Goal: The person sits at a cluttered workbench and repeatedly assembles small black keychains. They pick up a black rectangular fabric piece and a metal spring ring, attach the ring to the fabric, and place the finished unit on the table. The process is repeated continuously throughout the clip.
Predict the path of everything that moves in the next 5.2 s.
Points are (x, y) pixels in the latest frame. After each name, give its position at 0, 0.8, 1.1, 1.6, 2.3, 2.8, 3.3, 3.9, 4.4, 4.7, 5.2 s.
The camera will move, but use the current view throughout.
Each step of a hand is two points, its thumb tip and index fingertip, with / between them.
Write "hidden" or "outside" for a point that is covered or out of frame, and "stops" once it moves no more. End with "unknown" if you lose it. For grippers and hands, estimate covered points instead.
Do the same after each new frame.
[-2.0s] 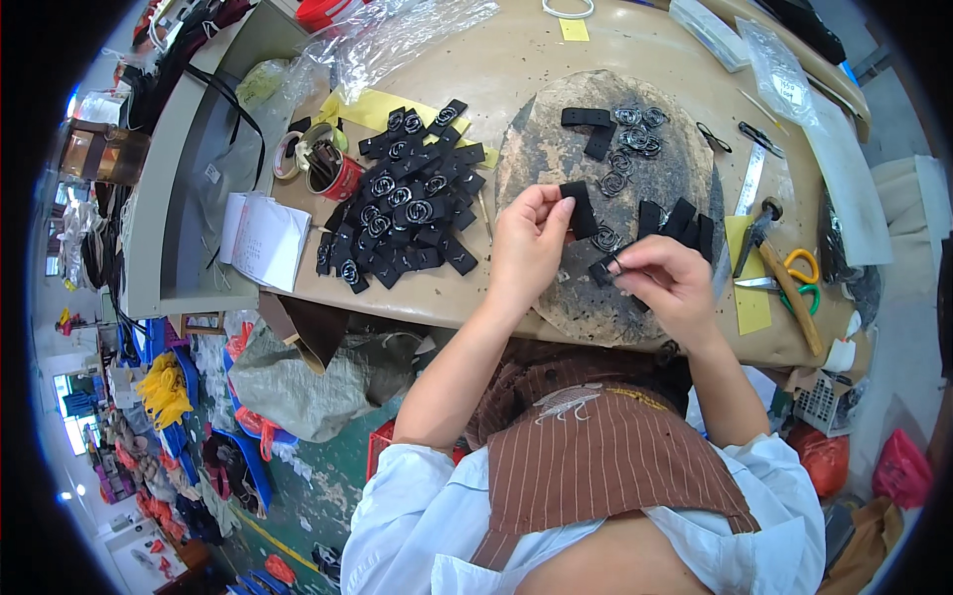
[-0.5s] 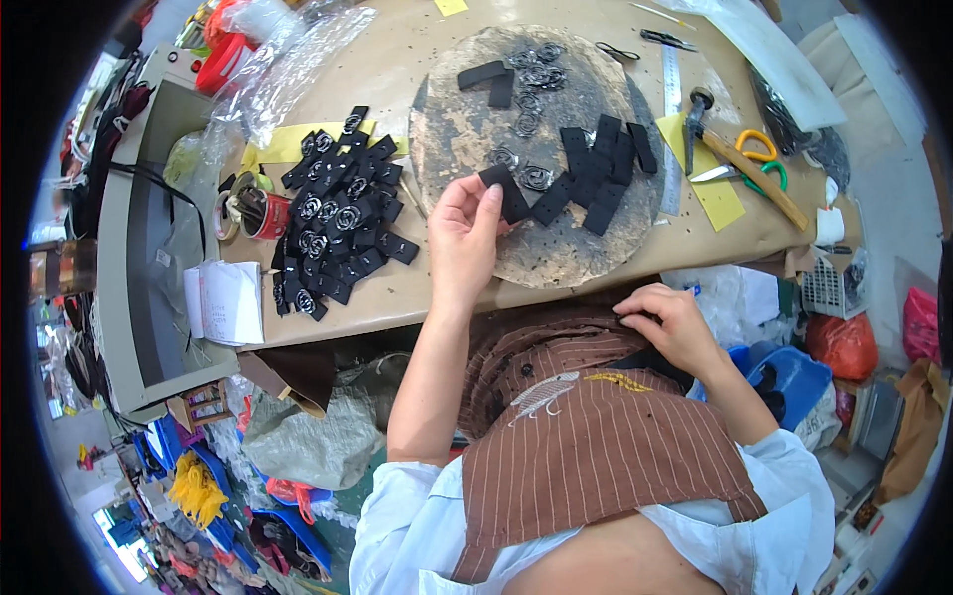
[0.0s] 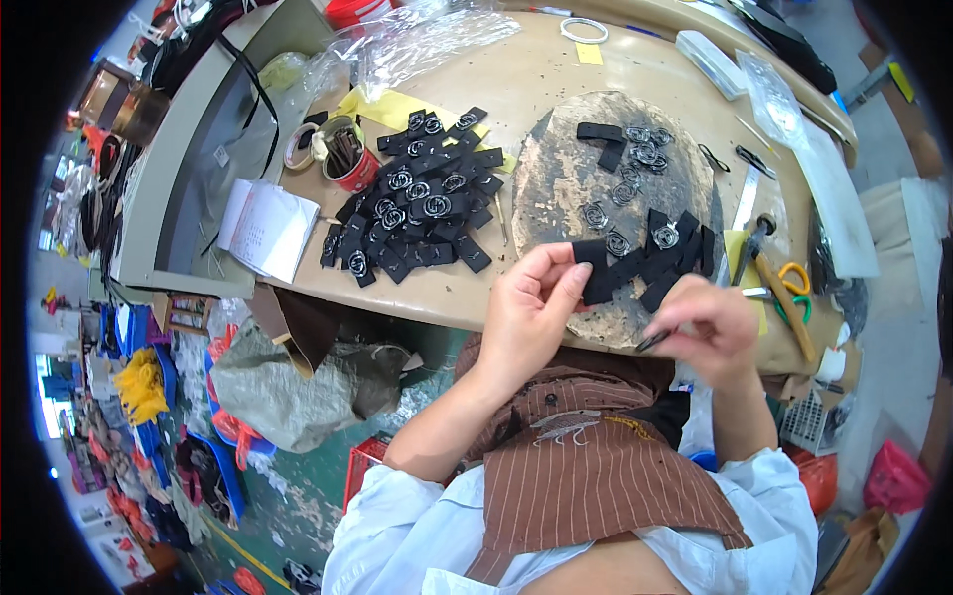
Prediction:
black fabric strip: (593, 271) (634, 281) (630, 290) (630, 297) (630, 303) (615, 294) (629, 285) (632, 266) (624, 271) (624, 293) (602, 292)
metal ring ornament: (652, 341) (636, 304) (630, 312) (630, 315) (631, 317) (615, 300) (629, 289) (634, 272) (626, 278) (623, 297) (601, 296)
left hand: (582, 270)/(590, 254) (619, 303)/(626, 274) (616, 303)/(626, 280) (618, 327)/(622, 287) (621, 333)/(615, 277) (616, 311)/(604, 268) (615, 305)/(608, 281) (625, 278)/(626, 278) (614, 281)/(614, 274) (613, 307)/(609, 292) (586, 294)/(587, 282)
right hand: (650, 334)/(656, 308) (643, 315)/(649, 299) (638, 322)/(644, 304) (633, 314)/(638, 282) (639, 306)/(634, 294) (633, 317)/(630, 291) (638, 296)/(640, 268) (650, 277)/(644, 268) (652, 280)/(646, 264) (638, 301)/(634, 279) (617, 299)/(616, 282)

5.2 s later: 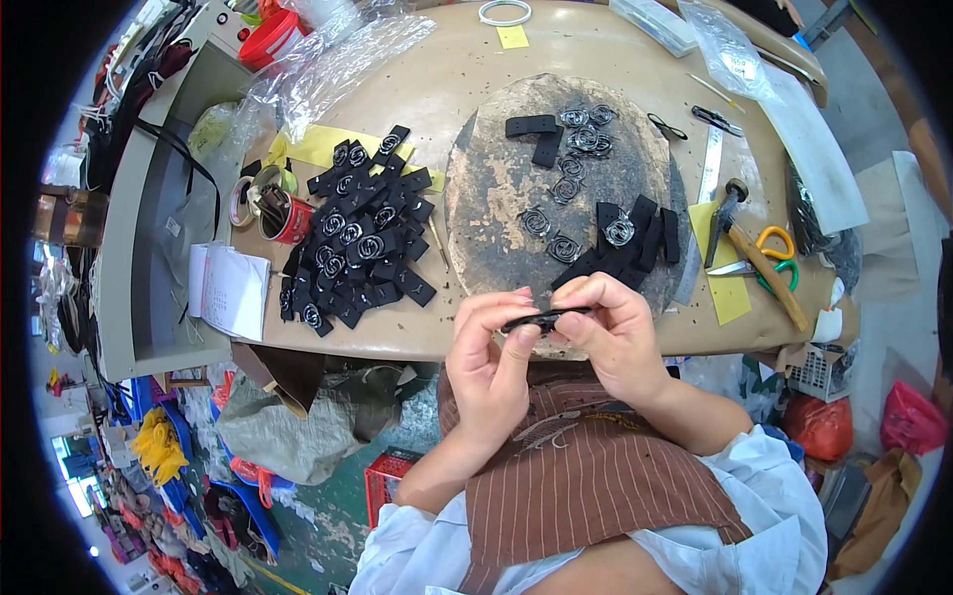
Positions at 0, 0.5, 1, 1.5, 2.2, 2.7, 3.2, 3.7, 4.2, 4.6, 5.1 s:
black fabric strip: (575, 271) (575, 271) (575, 271) (575, 271) (575, 271) (575, 271) (559, 269) (577, 295) (586, 308) (589, 301) (591, 318)
metal ring ornament: (619, 232) (611, 231) (553, 284) (558, 330) (561, 340) (607, 368) (638, 312) (606, 362) (607, 338) (590, 327) (592, 336)
left hand: (529, 321)/(529, 307) (430, 248)/(408, 219) (546, 281)/(548, 261) (548, 322)/(537, 276) (551, 339)/(547, 287) (597, 359)/(596, 316) (565, 278)/(563, 263) (572, 310)/(571, 283) (573, 322)/(573, 280) (575, 326)/(579, 290) (571, 329)/(580, 296)
right hand: (562, 323)/(560, 304) (632, 232)/(631, 228) (576, 297)/(571, 271) (576, 339)/(561, 308) (577, 352)/(570, 312) (618, 371)/(623, 356) (651, 321)/(661, 292) (616, 359)/(620, 339) (621, 345)/(627, 327) (605, 331)/(603, 317) (604, 338)/(606, 318)

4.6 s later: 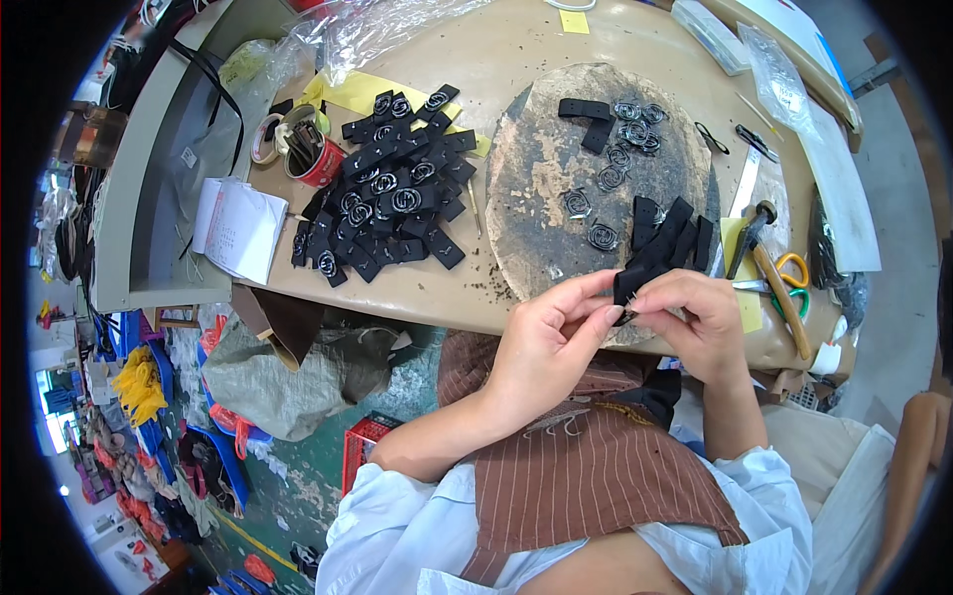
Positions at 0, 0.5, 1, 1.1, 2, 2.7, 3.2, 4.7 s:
black fabric strip: (627, 290) (625, 306) (622, 312) (622, 311) (613, 311) (577, 293) (576, 304) hidden
metal ring ornament: (625, 315) (625, 325) (626, 330) (624, 329) (613, 317) (576, 299) (571, 305) hidden
metal ring ornament: (602, 237) (602, 237) (602, 237) (602, 237) (602, 237) (602, 237) (602, 237) (595, 286)
left hand: (609, 312)/(617, 277) (604, 315)/(616, 284) (608, 323)/(616, 288) (611, 328)/(619, 288) (597, 327)/(600, 305) (560, 291)/(563, 287) (546, 287)/(555, 295) (583, 282)/(588, 271)
right hand: (637, 322)/(639, 307) (633, 329)/(639, 310) (634, 332)/(640, 313) (635, 330)/(640, 309) (619, 328)/(622, 305) (592, 315)/(592, 279) (581, 328)/(579, 276) (594, 301)/(598, 266)

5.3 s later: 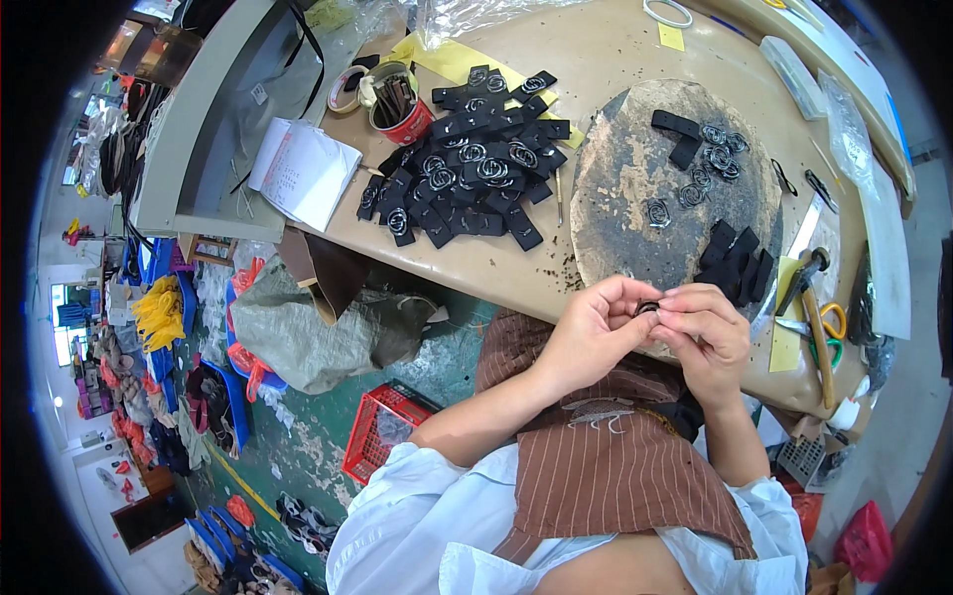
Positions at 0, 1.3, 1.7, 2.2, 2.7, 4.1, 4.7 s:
black fabric strip: hidden (737, 275) (624, 251) (695, 315) (701, 321) (685, 329) (664, 310)
metal ring ornament: (649, 311) (753, 373) (711, 368) (705, 349) (699, 338) (683, 333) (664, 313)
left hand: (652, 313)/(657, 299) (717, 295)/(716, 268) (644, 265)/(641, 271) (677, 322)/(684, 292) (676, 339)/(685, 295) (663, 342)/(672, 322) (651, 316)/(655, 299)
right hand: (652, 337)/(662, 318) (733, 398)/(748, 373) (700, 383)/(711, 361) (703, 361)/(713, 348) (696, 353)/(705, 335) (687, 345)/(691, 328) (671, 330)/(677, 304)

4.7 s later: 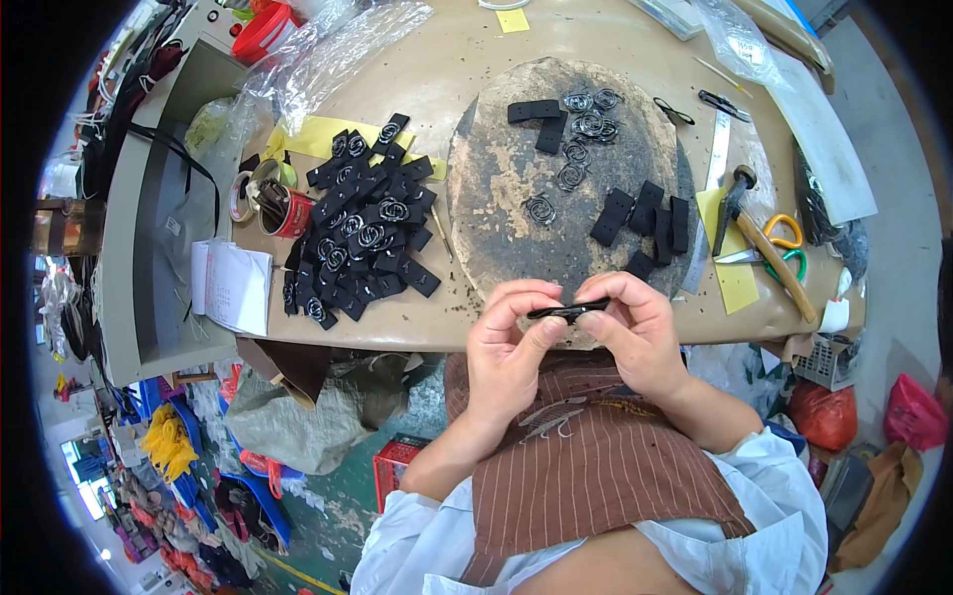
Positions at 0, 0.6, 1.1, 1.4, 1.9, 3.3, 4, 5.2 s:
black fabric strip: (567, 309) (396, 203) stops
metal ring ornament: (569, 312) (396, 203) stops
black fabric strip: (612, 217) (604, 207) (511, 262) (511, 262) (511, 262) (546, 258) (578, 293) (573, 285)
metal ring ornament: hidden hidden hidden (568, 238) (582, 320) (594, 328) (591, 309) (573, 287)
left hand: (557, 320)/(554, 303) (494, 268)/(475, 236) (519, 268)/(489, 236) (560, 268)/(539, 234) (575, 321)/(576, 302) (539, 268)/(545, 249) (569, 326)/(562, 266) (567, 302)/(557, 288)
right hand: (580, 326)/(579, 299) (618, 189)/(619, 182) (613, 205)/(608, 185) (582, 238)/(573, 221) (592, 342)/(590, 311) (606, 334)/(606, 303) (596, 323)/(601, 304) (591, 293)/(588, 269)

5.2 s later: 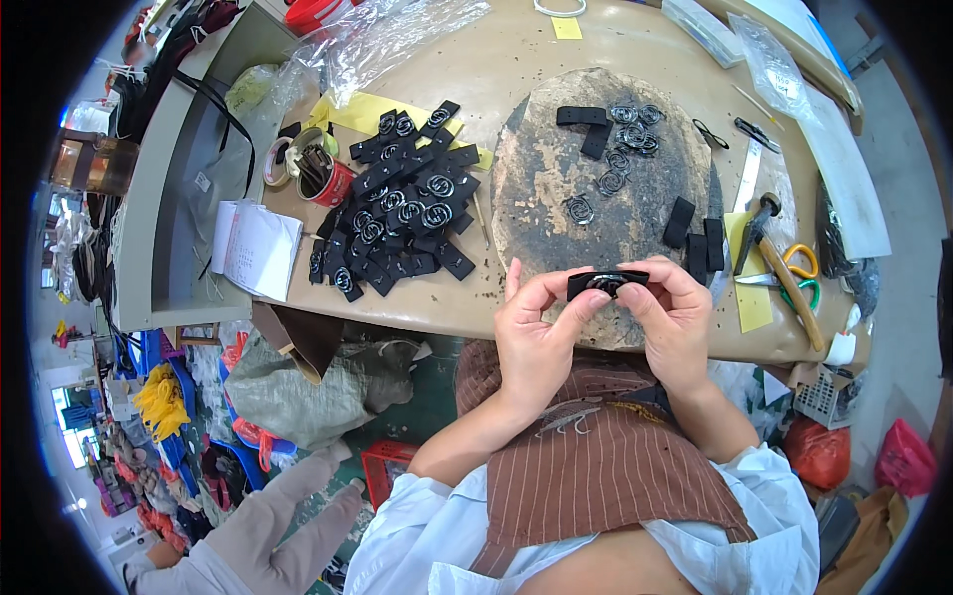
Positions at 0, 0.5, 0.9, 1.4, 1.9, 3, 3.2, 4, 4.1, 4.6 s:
black fabric strip: (608, 283) (581, 304) (565, 288) (518, 257) (477, 232) stops
metal ring ornament: (606, 286) (580, 309) (564, 292) (518, 258) (477, 230) stops
black fabric strip: (662, 281) (662, 281) (662, 281) (662, 281) (662, 281) (662, 281) (662, 281) (632, 286) (632, 295) (633, 314)
metal ring ornament: (610, 183) (610, 183) (610, 183) (602, 190) (603, 292) (603, 376) (608, 404) (647, 349) (644, 335) (638, 351)
left hand: (600, 298)/(591, 284) (577, 318)/(568, 297) (555, 298)/(551, 281) (511, 237)/(477, 195) (582, 284)/(587, 273) (591, 370)/(595, 314) (607, 392)/(616, 351) (610, 290)/(617, 276) (610, 301)/(615, 279) (612, 325)/(619, 288)
right hand: (624, 292)/(622, 269) (602, 310)/(594, 292) (584, 298)/(581, 276) (613, 196)/(613, 178) (621, 320)/(606, 275) (619, 396)/(609, 365) (623, 423)/(628, 406) (652, 356)/(658, 338) (650, 348)/(658, 331) (646, 355)/(651, 340)

